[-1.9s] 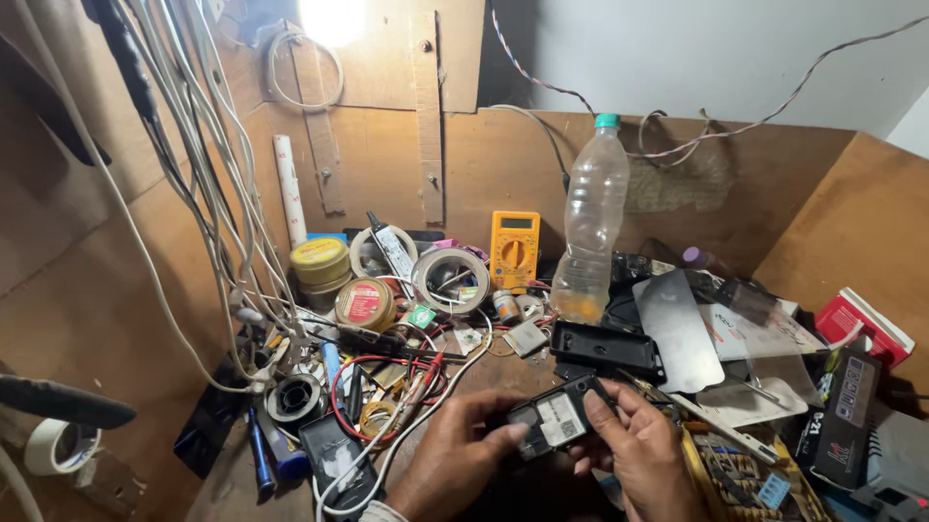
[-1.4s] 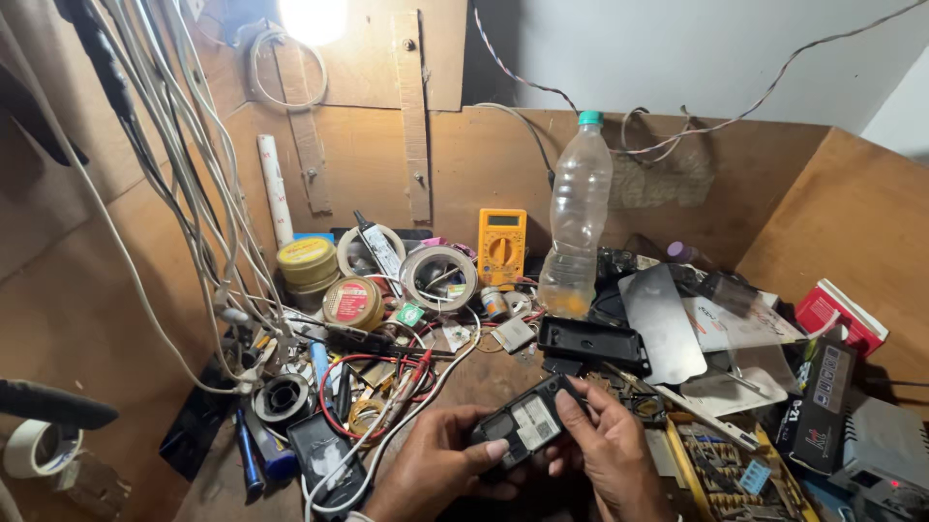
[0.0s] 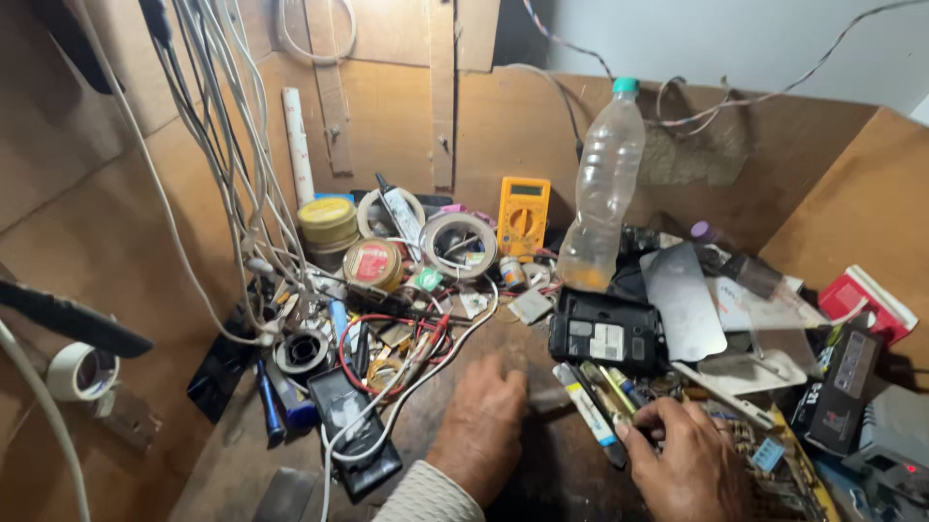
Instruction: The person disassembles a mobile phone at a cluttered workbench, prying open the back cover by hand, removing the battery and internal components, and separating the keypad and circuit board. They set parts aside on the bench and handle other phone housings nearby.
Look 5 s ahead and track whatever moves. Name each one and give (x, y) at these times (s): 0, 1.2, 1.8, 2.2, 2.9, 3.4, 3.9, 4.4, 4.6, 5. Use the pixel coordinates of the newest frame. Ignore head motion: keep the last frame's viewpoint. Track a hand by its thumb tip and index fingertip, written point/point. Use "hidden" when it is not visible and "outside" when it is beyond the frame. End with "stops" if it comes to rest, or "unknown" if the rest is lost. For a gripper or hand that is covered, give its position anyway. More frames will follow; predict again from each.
green and white toothbrush: (540, 402) (547, 427) (519, 425) (537, 412) (529, 418) (575, 423) (485, 360) hidden hidden hidden
white and yellow pen-shaped tool: (586, 409) (586, 409) (599, 419) (571, 415) (542, 436) (582, 430) (488, 363) hidden hidden hidden
bunch of yellow and black hand tools: (611, 391) (611, 391) (611, 391) (611, 391) (619, 393) (597, 424) (491, 342) (257, 373) (249, 387) (225, 432)
left hand: (503, 408)/(516, 381) (540, 380)/(538, 391) (543, 397)/(539, 416) (536, 369)/(564, 395) (545, 383)/(553, 401) (604, 392)/(615, 427) (505, 379)/(496, 375) (247, 413)/(236, 393) (251, 406)/(242, 380) (345, 418)/(308, 357)
right hand: (620, 433)/(643, 428) (600, 423)/(620, 432) (598, 446)/(622, 470) (574, 437)/(579, 469) (617, 410)/(646, 413) (605, 455)/(626, 447) (559, 448)/(584, 437) (541, 430)/(568, 425) (589, 418)/(611, 412) (670, 358)/(675, 356)

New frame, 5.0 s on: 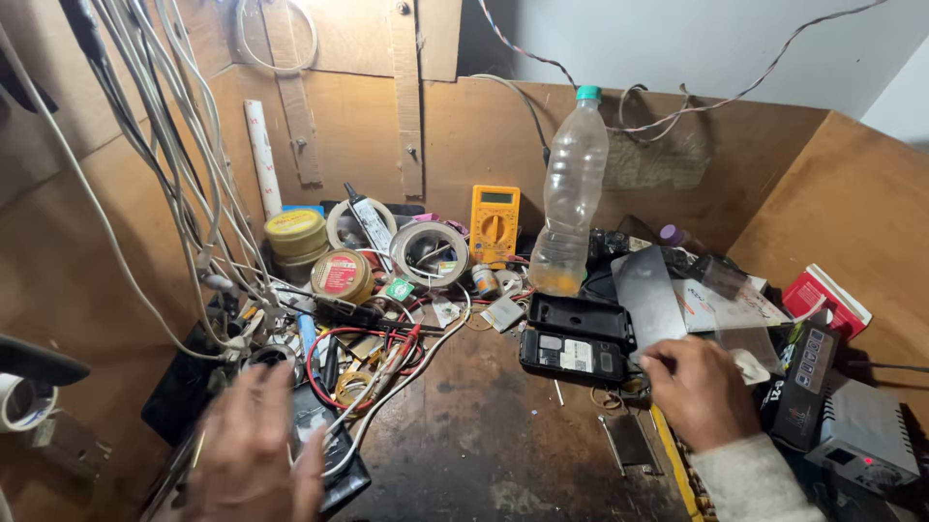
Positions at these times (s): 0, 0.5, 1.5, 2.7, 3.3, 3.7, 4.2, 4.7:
black phone body with white labels: (573, 357) (573, 357) (576, 368) (737, 280) (693, 301) hidden hidden hidden
black phone back cover: (579, 318) (579, 318) (593, 334) (758, 270) (704, 279) (663, 300) stops
thin reflective phone-shaped sheet: (649, 300) (647, 299) (638, 325) stops
slim metal tweezers: hidden hidden hidden (585, 336) (547, 316) (562, 310) (515, 330) (218, 386)
left hand: (318, 434)/(277, 373) (487, 427)/(488, 374) (544, 396)/(539, 326) (572, 363)/(568, 355) (596, 369)/(601, 361) (579, 354)/(585, 341) (526, 386)/(515, 362) (240, 488)/(241, 428)
right hand: (645, 360)/(650, 357) (624, 376)/(634, 372) (612, 365)/(620, 321) (751, 289)/(732, 290) (703, 295)/(727, 301) (749, 309)/(767, 316) (704, 342)/(721, 351) (507, 383)/(525, 384)

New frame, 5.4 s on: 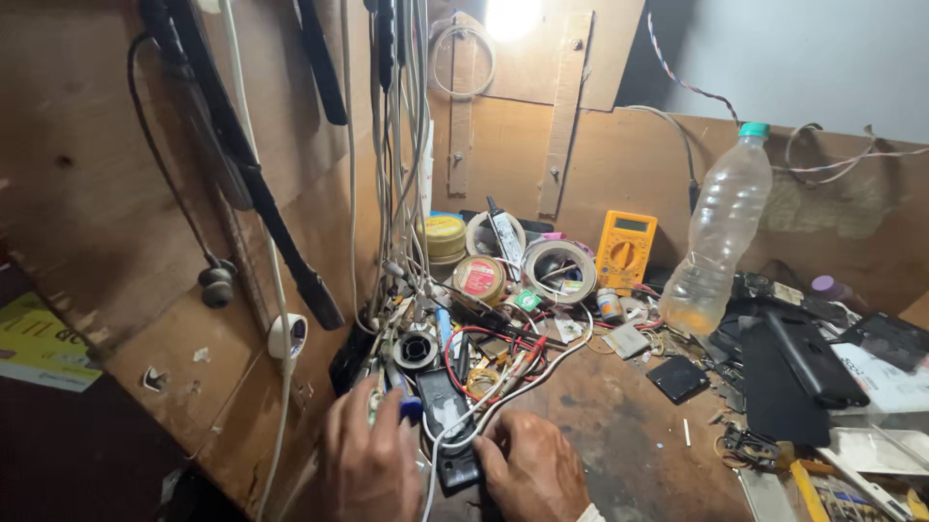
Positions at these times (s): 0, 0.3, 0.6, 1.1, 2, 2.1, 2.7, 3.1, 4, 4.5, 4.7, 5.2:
black phone with torn white sticker: (450, 429) (489, 466) (560, 451) (562, 454) (562, 454) (562, 454) (562, 454) (562, 454) (558, 450) (609, 409) (621, 405) (642, 413)
white cable: (515, 391) (515, 396) (515, 395) (515, 397) (512, 407) (512, 407) (512, 407) (512, 407) (528, 395) (528, 371) (523, 369) (541, 368)
dark metal tweezers: hidden hidden hidden (476, 328) (458, 329) (456, 332) (355, 391) (360, 385) (369, 414) stops
thin black rod tool: hidden hidden hidden (515, 343) (553, 346) (547, 346) (581, 350) hidden hidden hidden hidden hidden
left hand: (403, 435)/(395, 391) (461, 384)/(462, 359) (457, 358)/(454, 367) (453, 374)/(450, 370) (442, 327)/(440, 313) (437, 328)/(434, 312) (343, 447)/(335, 419) (360, 454)/(353, 424) (502, 420)/(511, 402) (474, 394)/(484, 387) (465, 390)/(473, 382) (538, 409)/(534, 380)
right hand: (478, 444)/(496, 444) (520, 452)/(536, 451) (603, 420)/(616, 413) (547, 358)/(565, 352) (573, 361)/(584, 346) (576, 363)/(584, 352) (625, 364)/(628, 356) (595, 410)/(603, 398) (561, 469)/(582, 405) (595, 419)/(621, 394) (594, 422)/(629, 396) (616, 432)/(668, 401)

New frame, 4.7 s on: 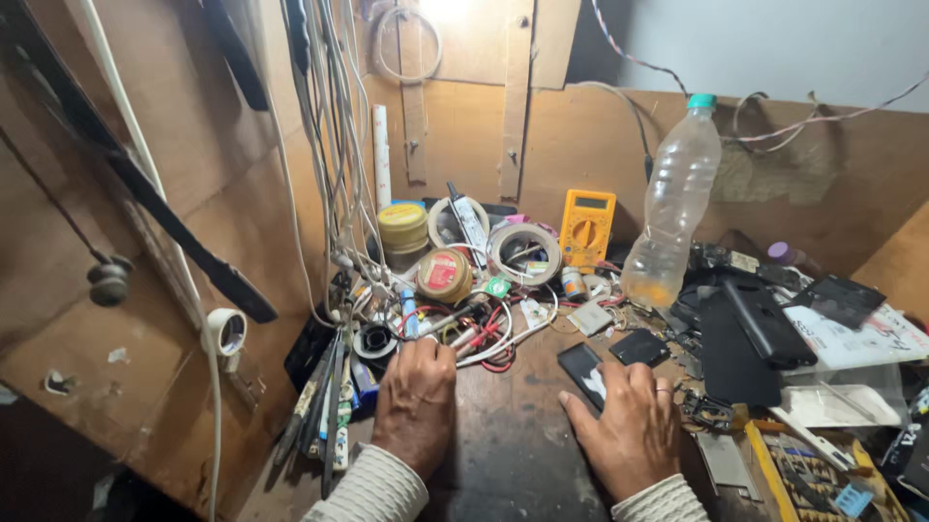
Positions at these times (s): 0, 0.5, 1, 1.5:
black phone with torn white sticker: (592, 380) (612, 386) (618, 388) (647, 370)
left hand: (438, 377)/(445, 368) (507, 390)/(501, 362) (558, 417)/(551, 415) (547, 413)/(532, 375)
right hand: (566, 399)/(600, 371) (588, 407)/(636, 373) (606, 403)/(659, 390) (685, 372)/(711, 368)

